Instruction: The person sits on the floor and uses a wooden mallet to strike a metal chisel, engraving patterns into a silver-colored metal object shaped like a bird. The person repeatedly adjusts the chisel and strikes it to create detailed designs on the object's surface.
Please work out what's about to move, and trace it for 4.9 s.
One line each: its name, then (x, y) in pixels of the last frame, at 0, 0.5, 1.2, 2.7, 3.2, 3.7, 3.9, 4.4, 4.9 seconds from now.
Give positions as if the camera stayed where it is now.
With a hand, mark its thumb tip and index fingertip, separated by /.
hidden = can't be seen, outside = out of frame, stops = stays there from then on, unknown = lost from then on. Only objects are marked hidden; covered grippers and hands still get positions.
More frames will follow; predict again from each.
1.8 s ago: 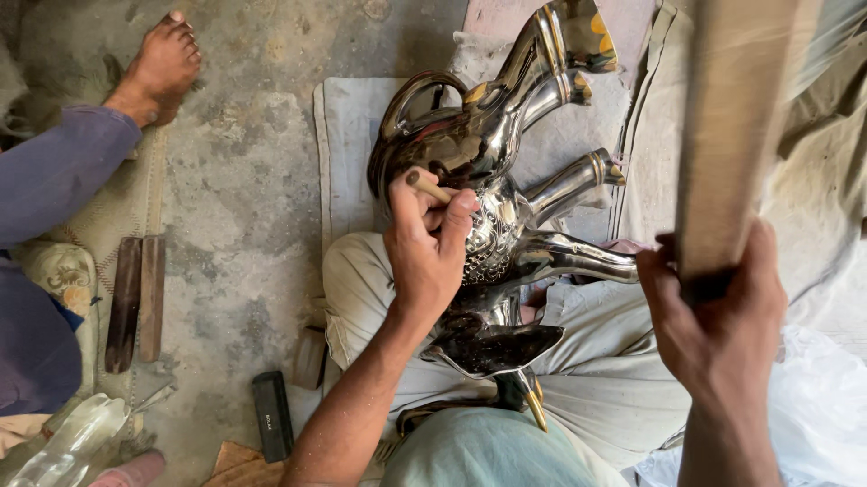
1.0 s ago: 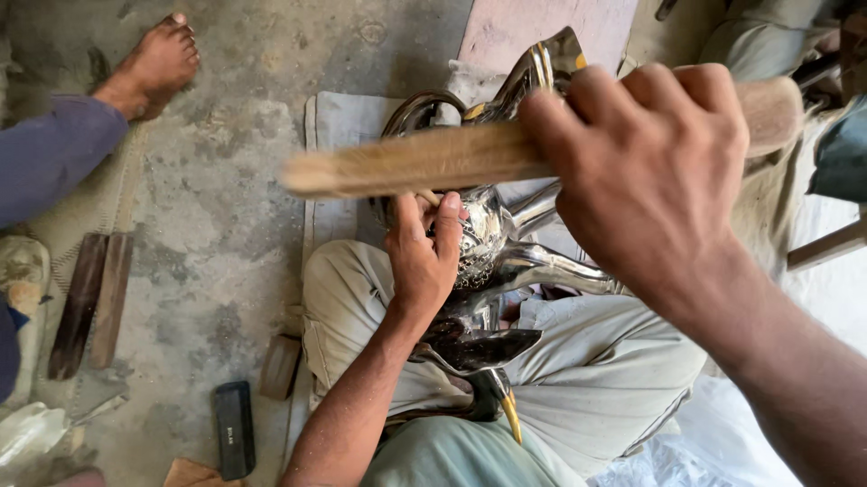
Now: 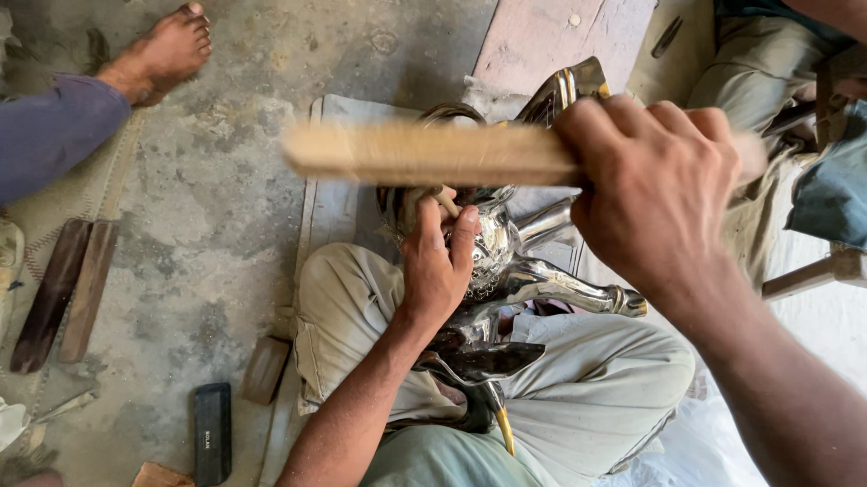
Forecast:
long wooden mallet stick: (522, 156) (498, 151) (543, 180) (462, 163) (430, 140) (436, 136) (418, 106) (535, 164) (509, 160)
left hand: (471, 211)/(456, 199) (467, 215)/(454, 200) (467, 217)/(454, 220) (461, 215)/(446, 211) (460, 210)/(446, 206) (457, 210)/(445, 207) (458, 211)/(446, 207) (458, 209)/(447, 204) (457, 208)/(447, 211)
right hand: (576, 153)/(577, 136) (562, 147)/(564, 128) (579, 177)/(572, 157) (555, 156)/(548, 130) (558, 159)/(553, 129) (558, 154)/(551, 127) (563, 155)/(550, 133) (578, 147)/(572, 137) (558, 143)/(549, 125)

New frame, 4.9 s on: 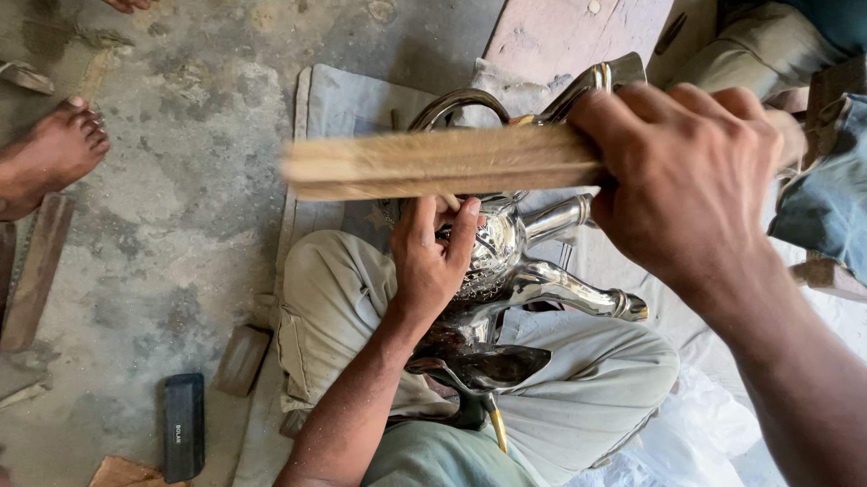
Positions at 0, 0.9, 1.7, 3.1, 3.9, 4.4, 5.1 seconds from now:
long wooden mallet stick: (542, 157) (477, 125) (554, 148) (491, 154) (547, 154) (559, 158) (540, 157)
left hand: (475, 202)/(463, 204) (468, 203)/(459, 184) (491, 210)/(472, 204) (483, 203)/(470, 201) (485, 201)/(471, 200) (488, 203)/(474, 195) (483, 201)/(470, 192)
right hand: (597, 143)/(591, 124) (598, 149)/(598, 119) (626, 243)/(684, 203) (602, 165)/(602, 149) (607, 150)/(608, 129) (606, 156)/(601, 139) (613, 152)/(612, 146)

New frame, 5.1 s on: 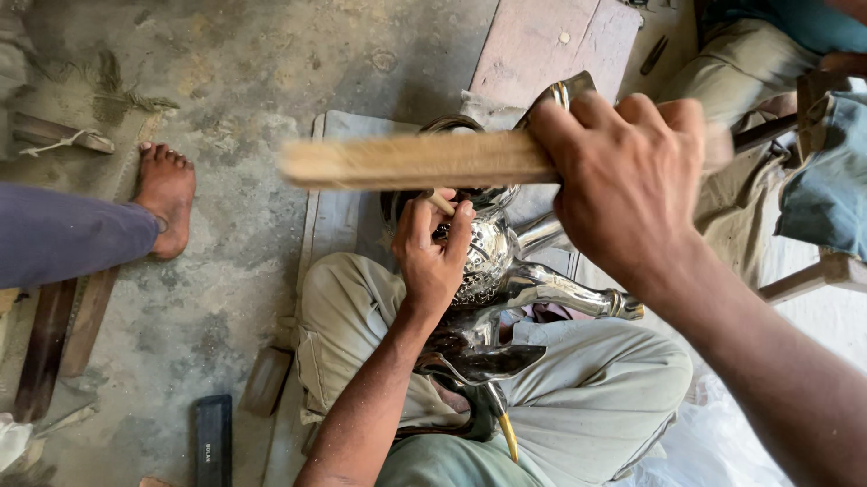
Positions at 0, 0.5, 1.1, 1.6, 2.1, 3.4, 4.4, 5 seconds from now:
long wooden mallet stick: (504, 158) (435, 137) (476, 168) (490, 186) (448, 166) (538, 189) (748, 332) (718, 320)
small metal chisel: (448, 207) (447, 209) (448, 212) (423, 216) (445, 216) (442, 219) (355, 275) (458, 220)
left hand: (466, 204)/(454, 198) (464, 206)/(455, 198) (464, 208)/(455, 211) (446, 215)/(431, 211) (465, 215)/(448, 208) (460, 214)/(447, 198) (372, 271)/(349, 256) (472, 221)/(452, 193)
right hand: (564, 148)/(562, 143) (569, 160)/(568, 150) (575, 165)/(574, 156) (598, 209)/(604, 184) (574, 224)/(551, 164) (578, 184)/(556, 168) (663, 372)/(666, 378) (660, 362)/(661, 372)

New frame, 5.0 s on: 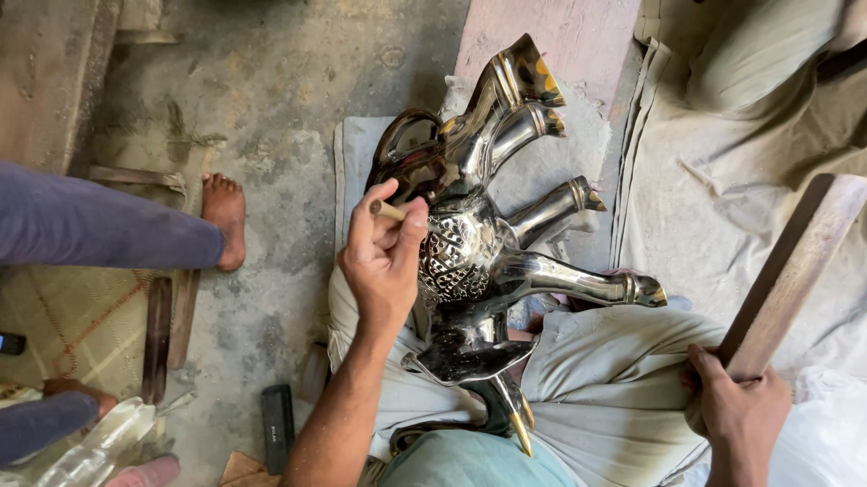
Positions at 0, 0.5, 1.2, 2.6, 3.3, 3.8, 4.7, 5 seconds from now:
long wooden mallet stick: (779, 298) (677, 156) (460, 145) (497, 137) (506, 29) (431, 98) (463, 91) (477, 149)
small metal chisel: (404, 216) (430, 205) (432, 203) (435, 189) (433, 187) (432, 187) (429, 189) (426, 193)
left hand: (417, 216)/(395, 190) (445, 203)/(429, 189) (445, 199)/(434, 185) (446, 191)/(434, 174) (445, 192)/(436, 173) (444, 191)/(437, 176) (441, 195)/(434, 174) (440, 193)/(436, 188)
right hand: (700, 351)/(706, 362) (629, 265)/(690, 227) (588, 192)/(574, 136) (574, 114)/(562, 107) (567, 115)/(556, 86) (548, 111)/(540, 94) (569, 134)/(553, 118) (554, 142)/(552, 126)

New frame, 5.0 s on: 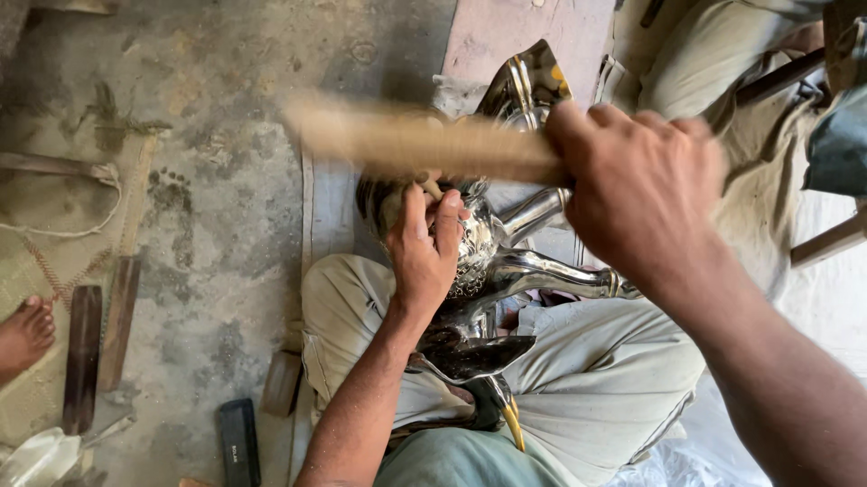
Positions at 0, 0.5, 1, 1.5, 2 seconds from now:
long wooden mallet stick: (501, 152) (535, 170) (493, 104) (556, 157) (533, 137)
small metal chisel: (438, 193) (438, 201) (452, 206) (450, 201) (453, 194)
left hand: (454, 193)/(447, 188) (448, 197)/(444, 199) (467, 207)/(454, 193) (466, 199)/(456, 187) (470, 199)/(456, 178)
right hand: (577, 148)/(576, 133) (593, 159)/(596, 155) (597, 203)/(612, 143) (599, 161)/(593, 139) (618, 159)/(603, 142)

